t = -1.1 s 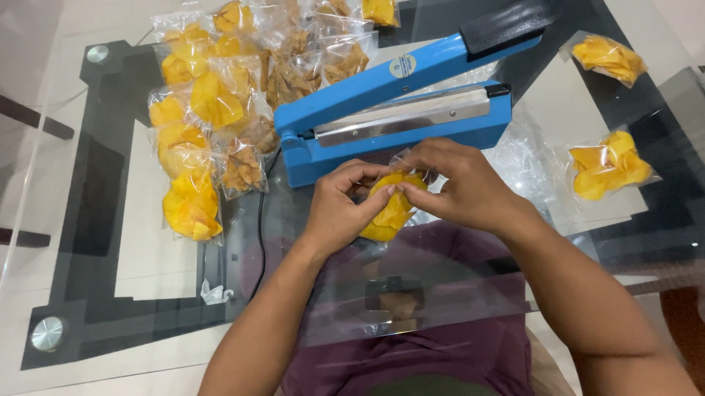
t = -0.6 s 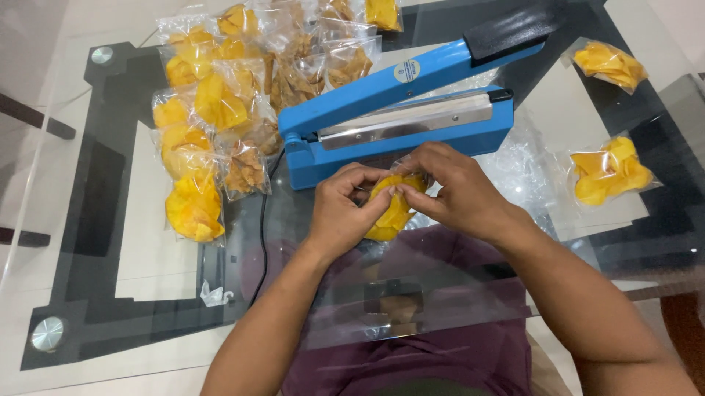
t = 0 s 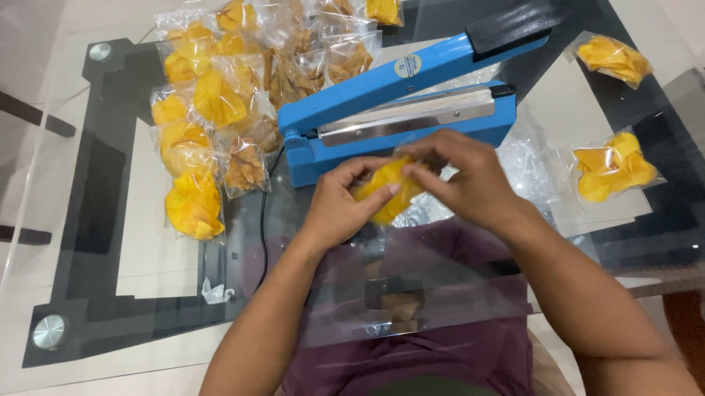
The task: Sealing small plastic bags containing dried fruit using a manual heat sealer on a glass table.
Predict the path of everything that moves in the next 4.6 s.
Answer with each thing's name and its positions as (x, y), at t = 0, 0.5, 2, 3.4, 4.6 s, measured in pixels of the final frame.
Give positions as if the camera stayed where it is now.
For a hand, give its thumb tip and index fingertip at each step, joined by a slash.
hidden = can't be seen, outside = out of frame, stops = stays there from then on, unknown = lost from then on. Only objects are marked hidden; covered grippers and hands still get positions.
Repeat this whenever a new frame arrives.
clear bag of yellow dried fruit: (390, 189) (414, 164) (410, 183) (407, 180) (414, 164)
left hand: (398, 189)/(393, 163) (406, 198)/(394, 148) (408, 210)/(403, 174) (409, 206)/(403, 168) (362, 158)/(361, 151)
right hand: (404, 168)/(404, 152) (429, 149)/(435, 145) (417, 150)/(417, 141) (419, 151)/(418, 134) (452, 168)/(456, 151)

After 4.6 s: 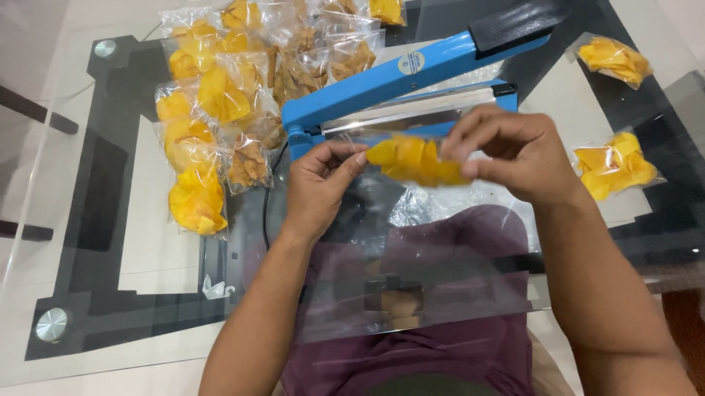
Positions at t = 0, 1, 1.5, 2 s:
clear bag of yellow dried fruit: (416, 161) (409, 211) (413, 196) (413, 190)
left hand: (365, 155)/(364, 148) (385, 172)/(383, 171) (388, 172)/(388, 172) (390, 176)/(387, 178)
right hand: (454, 165)/(458, 148) (424, 205)/(410, 173) (407, 192)/(397, 172) (405, 185)/(400, 172)

